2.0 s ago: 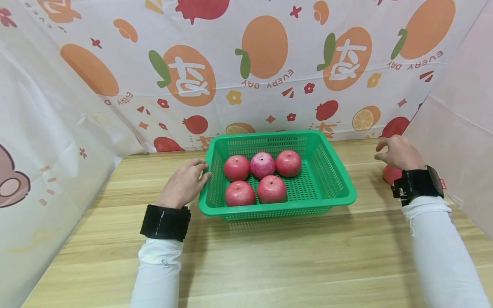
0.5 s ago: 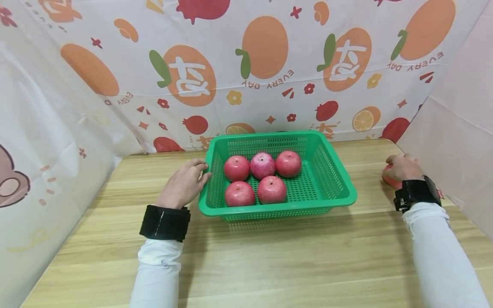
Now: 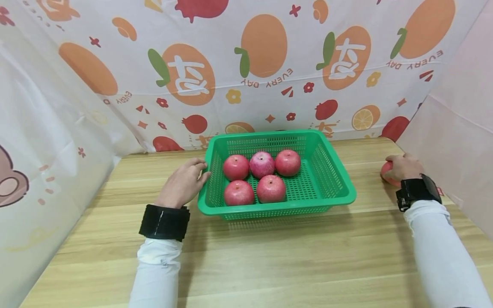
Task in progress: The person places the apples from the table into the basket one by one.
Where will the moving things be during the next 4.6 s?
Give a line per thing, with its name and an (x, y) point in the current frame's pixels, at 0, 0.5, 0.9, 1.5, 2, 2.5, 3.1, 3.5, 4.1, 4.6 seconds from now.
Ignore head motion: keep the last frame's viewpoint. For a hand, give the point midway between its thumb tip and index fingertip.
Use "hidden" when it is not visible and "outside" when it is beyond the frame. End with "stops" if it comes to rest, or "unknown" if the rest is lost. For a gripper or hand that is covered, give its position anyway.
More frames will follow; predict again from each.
red apple: (392, 173) (391, 172) (390, 172) (388, 163) (387, 160) (385, 159) (381, 154) (378, 150) (375, 146) (370, 143)

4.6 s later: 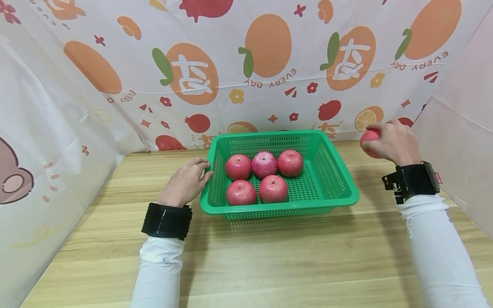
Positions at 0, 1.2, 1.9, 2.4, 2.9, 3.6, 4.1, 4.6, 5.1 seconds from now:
red apple: (374, 144) (361, 139) (357, 139) (351, 138) (339, 137) (322, 141) (315, 148) (311, 153) (308, 163)
right hand: (355, 135) (343, 130) (338, 130) (332, 131) (320, 131) (302, 136) (294, 146) (290, 151) (287, 162)

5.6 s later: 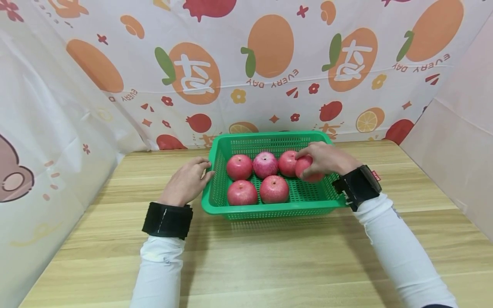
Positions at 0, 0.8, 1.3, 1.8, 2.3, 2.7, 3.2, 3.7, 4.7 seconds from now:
red apple: (309, 169) (310, 179) (309, 181) (307, 186) stops
right hand: (286, 168) (287, 178) (287, 181) (286, 183) (285, 183) (285, 183) (288, 171) (318, 156) (324, 163)

